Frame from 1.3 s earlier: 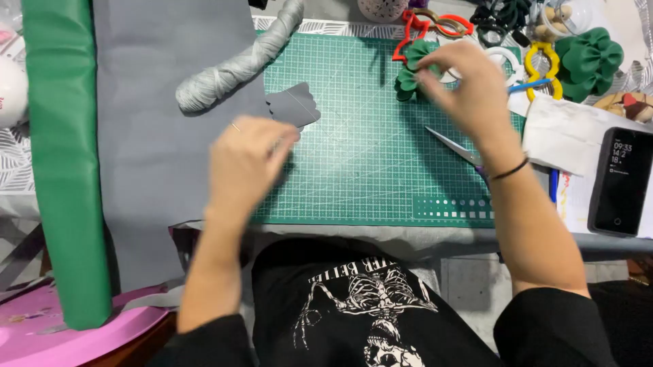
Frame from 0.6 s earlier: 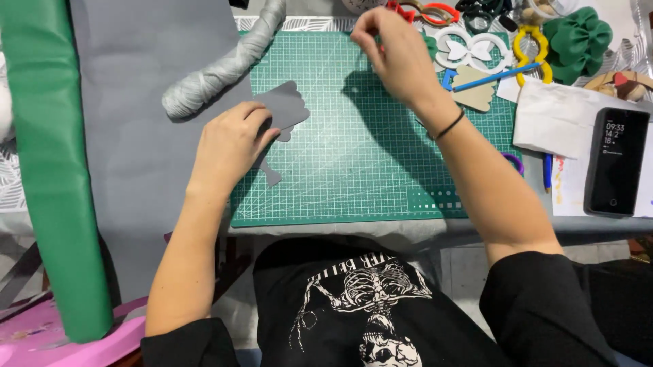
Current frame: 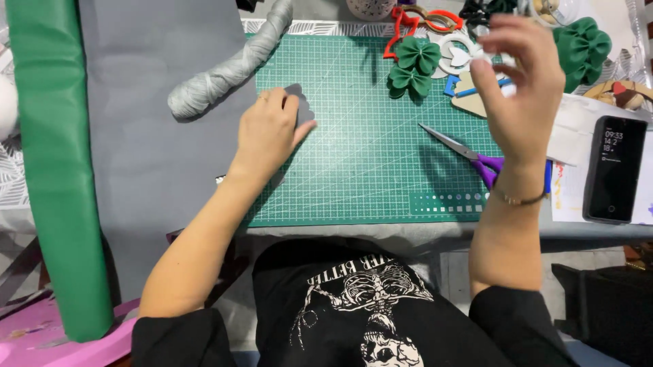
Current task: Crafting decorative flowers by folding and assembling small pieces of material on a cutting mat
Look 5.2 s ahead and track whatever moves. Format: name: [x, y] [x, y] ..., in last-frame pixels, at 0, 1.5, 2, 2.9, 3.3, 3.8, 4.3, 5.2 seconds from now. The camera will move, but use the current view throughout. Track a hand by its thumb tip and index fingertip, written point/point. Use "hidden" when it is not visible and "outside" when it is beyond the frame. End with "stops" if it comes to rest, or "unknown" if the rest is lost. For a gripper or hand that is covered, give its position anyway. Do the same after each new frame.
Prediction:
twisted skein of gray thread: [237, 69] [237, 69] [237, 69] [237, 69] [237, 69] [237, 69] [234, 72] [259, 83]
gray scalloped piece of material: [292, 108] [275, 121] stops
left hand: [315, 125]/[288, 108] [364, 193]/[373, 182] [351, 185]/[351, 174] [255, 274]/[295, 239] [245, 232]/[241, 218] [255, 79]/[233, 54] [264, 46]/[250, 52] [284, 80]/[273, 61]
right hand: [476, 54]/[481, 41] [377, 208]/[378, 195] [388, 203]/[389, 200] [400, 204]/[400, 199] [404, 195]/[403, 189] [390, 168]/[389, 157] [301, 78]/[301, 47] [326, 25]/[324, 49]

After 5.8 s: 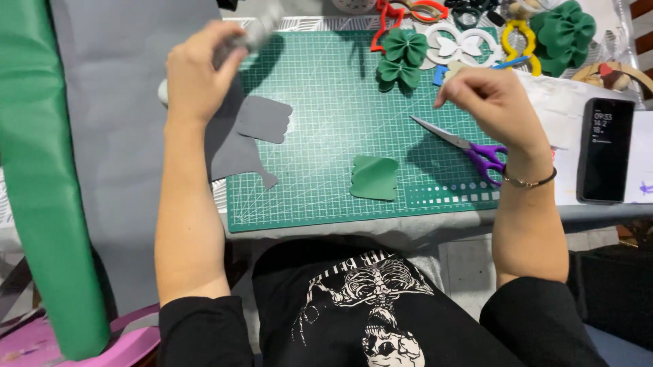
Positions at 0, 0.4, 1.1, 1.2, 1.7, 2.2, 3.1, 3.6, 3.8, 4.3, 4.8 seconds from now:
green scalloped piece of material: [374, 177] [374, 177] [374, 177] [374, 177] [374, 177] [374, 177] [371, 167] stops
twisted skein of gray thread: [225, 55] [243, 80] [225, 53] [222, 49] [211, 68] [217, 67] [204, 67] stops
left hand: [243, 52]/[241, 34] [256, 92]/[250, 64] [228, 60]/[234, 53] [224, 48]/[226, 50] [195, 76]/[221, 60] [205, 81]/[202, 61] [367, 186]/[362, 188] [357, 184]/[362, 189] [355, 185]/[360, 191] [353, 185]/[359, 189] [360, 180]/[356, 181]
right hand: [446, 86]/[438, 107] [455, 107]/[451, 115] [488, 90]/[484, 100] [488, 94]/[486, 103] [489, 115]/[485, 122] [576, 132]/[583, 118] [392, 180]/[392, 178] [386, 182]/[386, 181] [386, 183]/[386, 180] [386, 178]/[384, 179] [385, 177]/[383, 173]

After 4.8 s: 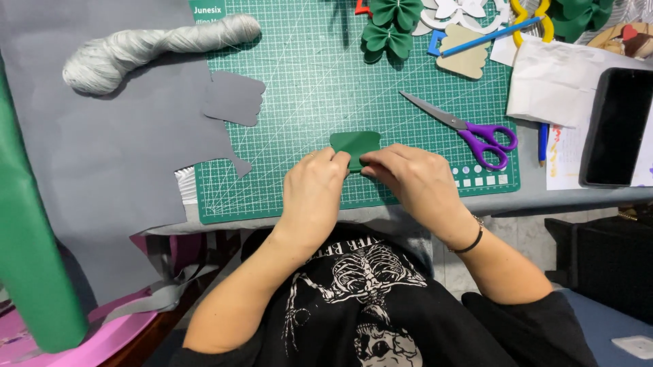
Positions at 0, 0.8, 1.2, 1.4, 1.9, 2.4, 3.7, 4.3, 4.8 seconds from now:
green scalloped piece of material: [355, 150] [353, 146] [352, 143] [350, 142] [352, 141] [351, 139] [352, 138] stops
left hand: [342, 169]/[338, 170] [345, 166]/[340, 162] [334, 160]/[336, 162] [330, 158]/[336, 162] [330, 150]/[336, 159] [328, 149]/[336, 159] [343, 141]/[333, 150] [335, 133]/[331, 147] [345, 161]/[337, 149]
right hand: [367, 167]/[366, 162] [368, 163]/[366, 156] [369, 161]/[366, 153] [365, 159]/[368, 153] [366, 159]/[370, 149] [365, 154]/[368, 144] [367, 150]/[364, 137] [370, 146]/[366, 136] [369, 161]/[371, 142]

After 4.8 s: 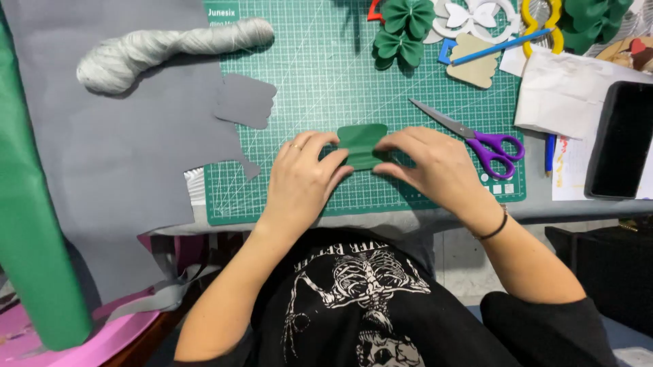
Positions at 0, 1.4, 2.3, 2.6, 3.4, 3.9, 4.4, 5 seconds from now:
green scalloped piece of material: [362, 147] [371, 158] [370, 156] [371, 156] [369, 153] [368, 150] stops
left hand: [352, 167]/[344, 154] [350, 174]/[354, 176] [352, 176]/[355, 180] [354, 172]/[354, 175] [366, 171]/[354, 172] [357, 163]/[349, 170] [345, 156]/[345, 167] [364, 158]/[353, 153]
right hand: [376, 168]/[379, 149] [377, 182]/[376, 177] [383, 176]/[379, 173] [381, 172]/[381, 170] [383, 174]/[379, 162] [383, 166]/[382, 159] [382, 162]/[384, 159] [381, 162]/[379, 148]

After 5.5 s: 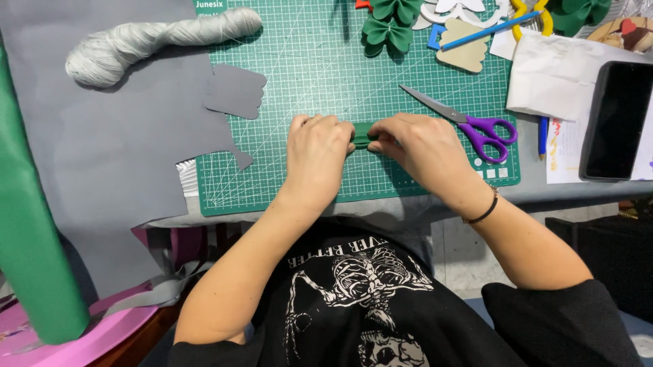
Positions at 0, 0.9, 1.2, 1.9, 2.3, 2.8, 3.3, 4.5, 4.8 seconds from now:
left hand: [357, 146]/[345, 140] [357, 143]/[345, 139] [350, 141]/[348, 127] [330, 137]/[335, 124] [356, 178]/[359, 168] [355, 162]/[353, 160] [355, 161]/[355, 161] [355, 152]/[352, 154] [362, 152]/[352, 157]
right hand: [376, 145]/[374, 134] [374, 141]/[379, 136] [374, 139]/[370, 122] [390, 144]/[379, 134] [392, 139]/[391, 133] [388, 146]/[386, 142] [378, 161]/[378, 152] [378, 155]/[376, 144] [379, 154]/[377, 145]

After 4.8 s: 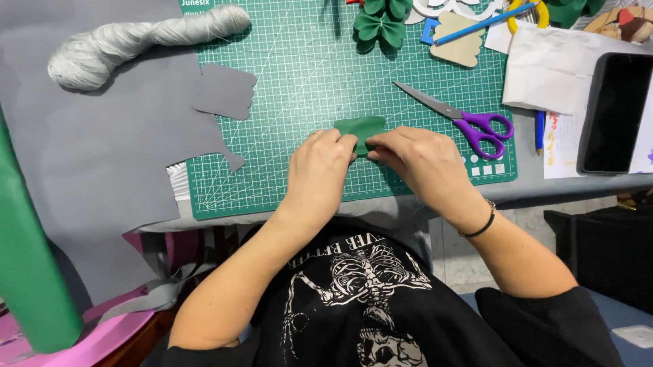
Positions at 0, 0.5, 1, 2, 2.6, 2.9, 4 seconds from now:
left hand: [356, 151]/[347, 156] [341, 143]/[343, 152] [340, 138]/[338, 152] [355, 144]/[341, 143] [347, 132]/[346, 141] [351, 133]/[342, 141] [353, 136]/[349, 134]
right hand: [374, 153]/[372, 144] [374, 147]/[373, 140] [374, 143]/[375, 137] [374, 142]/[372, 130] stops

